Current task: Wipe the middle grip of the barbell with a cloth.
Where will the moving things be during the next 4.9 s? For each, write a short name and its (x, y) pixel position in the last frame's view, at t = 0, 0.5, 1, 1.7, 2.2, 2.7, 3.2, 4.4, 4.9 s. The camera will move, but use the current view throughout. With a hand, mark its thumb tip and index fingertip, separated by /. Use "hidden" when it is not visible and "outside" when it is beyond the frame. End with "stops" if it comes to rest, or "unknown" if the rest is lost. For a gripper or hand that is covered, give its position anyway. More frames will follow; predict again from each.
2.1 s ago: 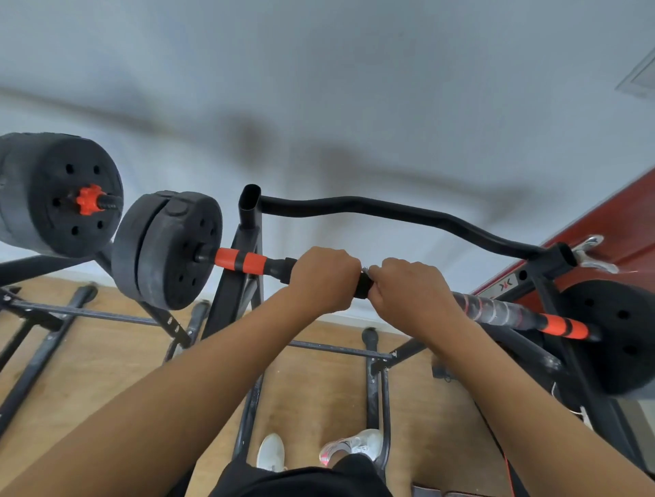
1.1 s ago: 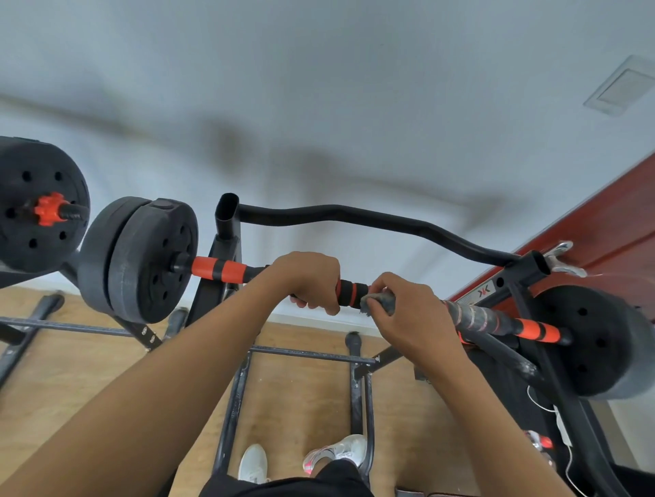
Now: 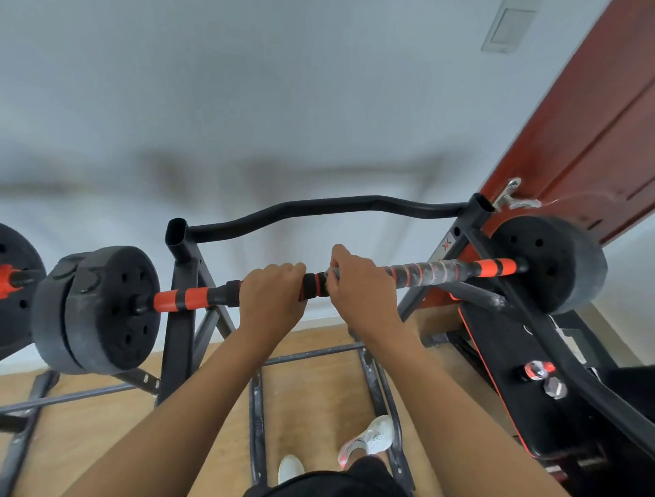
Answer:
black and orange barbell: (333, 283) (331, 285) (332, 289) (335, 294) (345, 314) (351, 334) (353, 351) (368, 361) (358, 352)
small gray cloth: (336, 274) (334, 270) (340, 279) (341, 281) (354, 303) (354, 326) (356, 338) hidden hidden
left hand: (305, 293)/(294, 288) (304, 287)/(296, 292) (308, 295)/(300, 293) (326, 313)/(306, 301) (322, 338)/(314, 326) (322, 350)/(311, 339) (332, 363)/(320, 339) (335, 369)/(329, 358) (347, 362)/(334, 359)
right hand: (329, 267)/(336, 266) (332, 267)/(335, 263) (334, 280)/(337, 277) (337, 280)/(339, 279) (352, 305)/(355, 303) (354, 325)/(356, 325) (353, 337)/(357, 342) (375, 360)/(375, 360) (379, 364)/(375, 354)

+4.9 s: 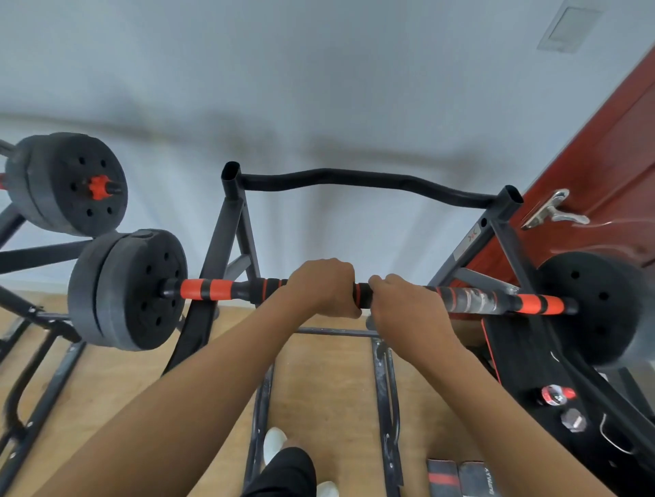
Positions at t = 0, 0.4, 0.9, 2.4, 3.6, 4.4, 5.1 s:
black and orange barbell: (363, 295) (370, 292) (369, 288) (371, 284) (369, 278) stops
small gray cloth: hidden hidden (385, 279) hidden (380, 278) (392, 281) (390, 264)
left hand: (352, 303)/(341, 296) (351, 302)/(338, 298) (361, 310)/(341, 300) (348, 280)/(341, 284) (348, 298)/(339, 293) (351, 296)/(344, 289) (353, 293)/(347, 289)
right hand: (379, 304)/(377, 297) (384, 300)/(376, 292) (381, 297)/(375, 281) (381, 284)/(375, 275) (387, 317)/(382, 277) (391, 275)/(392, 274) (387, 257)/(393, 259)

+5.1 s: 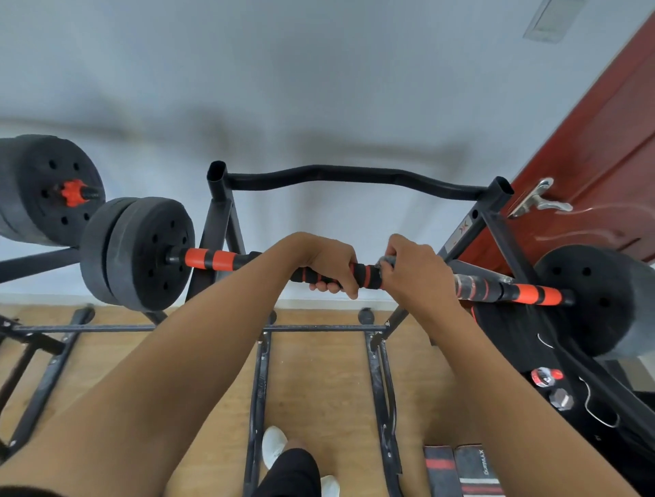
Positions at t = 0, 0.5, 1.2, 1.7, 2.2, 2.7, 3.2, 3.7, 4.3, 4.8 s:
black and orange barbell: (364, 276) (364, 278) (368, 292) (366, 306) (370, 322) (371, 326) (371, 332) (371, 333) (375, 342) (377, 343)
small gray cloth: (388, 262) (385, 260) (391, 277) (391, 291) (396, 307) (401, 310) (406, 322) (397, 318) (408, 325) (403, 324)
left hand: (351, 293)/(344, 289) (348, 284)/(347, 278) (357, 298)/(349, 288) (367, 320)/(353, 310) (366, 324)/(357, 313) (358, 326)/(350, 322) (373, 345)/(357, 333) (378, 339)/(367, 324) (381, 347)/(361, 328) (369, 337)/(356, 338)
right hand: (384, 255)/(391, 257) (383, 262)/(388, 257) (387, 279)/(392, 275) (388, 297)/(394, 286) (387, 302)/(397, 304) (389, 309)/(396, 310) (394, 321)/(403, 323) (394, 317)/(399, 313) (395, 325)/(404, 329) (388, 324)/(395, 325)

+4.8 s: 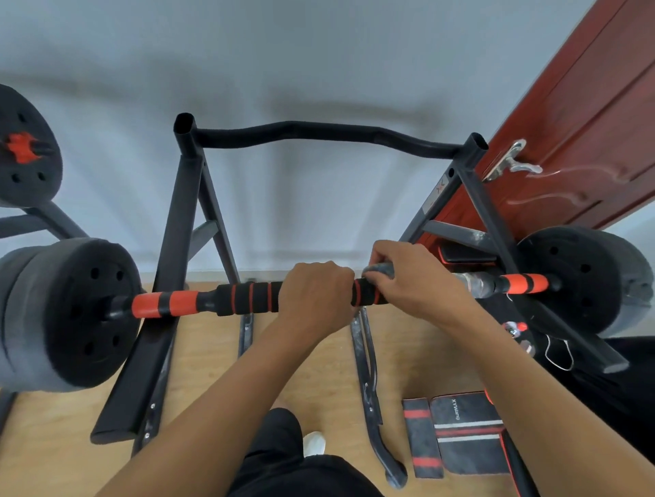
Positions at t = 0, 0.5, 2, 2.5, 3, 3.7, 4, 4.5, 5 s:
small gray cloth: (381, 271) (377, 279) (407, 260) (410, 286) (405, 275) (400, 279) (393, 274) (396, 273) (396, 269)
left hand: (349, 287)/(336, 289) (348, 285)/(334, 291) (350, 295)/(342, 286) (379, 297)/(362, 291) (378, 299)/(363, 291) (377, 309)/(360, 309) (351, 296)/(360, 297) (351, 298)/(365, 300) (346, 294)/(356, 296)
right hand: (366, 272)/(373, 272) (365, 275)/(377, 278) (392, 253)/(402, 253) (396, 279)/(409, 280) (394, 272)/(403, 271) (397, 275)/(403, 272) (399, 276)/(401, 268) (400, 272)/(402, 268) (397, 271)/(401, 266)

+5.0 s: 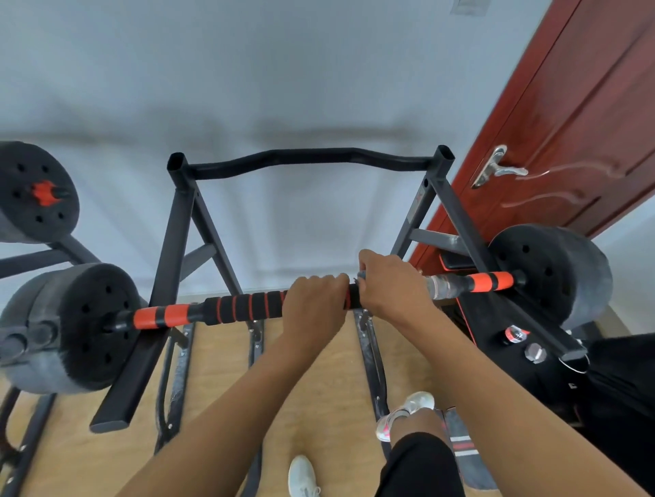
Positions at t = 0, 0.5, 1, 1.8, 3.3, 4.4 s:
left hand: (322, 301)/(328, 301) (358, 294)/(337, 302) (356, 300)/(342, 298) (347, 304)/(335, 305) (345, 295)/(337, 298) (321, 303)/(332, 301)
right hand: (362, 276)/(365, 271) (367, 286)/(370, 283) (365, 283)/(370, 281) (364, 277)/(367, 280) (378, 285)/(375, 288) (362, 279)/(360, 283)

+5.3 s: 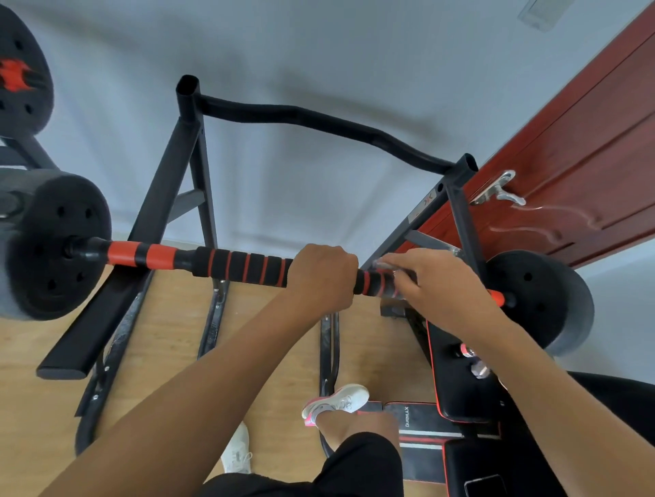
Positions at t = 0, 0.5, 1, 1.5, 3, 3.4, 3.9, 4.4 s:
black and orange barbell: (327, 278) (334, 279) (334, 281) (340, 281) (336, 280) (335, 274) (340, 266) (340, 266)
small gray cloth: (387, 268) (389, 272) (390, 275) (392, 277) (390, 277) (391, 273) (382, 300) (407, 286)
left hand: (334, 277)/(334, 278) (352, 298)/(342, 285) (356, 293)/(345, 286) (368, 310)/(348, 298) (348, 277)/(342, 282) (342, 283)/(343, 277) (362, 291)/(347, 281) (375, 281)/(367, 277)
right hand: (395, 266)/(376, 258) (391, 285)/(383, 276) (396, 297)/(385, 273) (387, 311)/(384, 278) (392, 306)/(388, 275) (385, 285)/(385, 251) (384, 321)/(385, 286) (401, 279)/(406, 279)

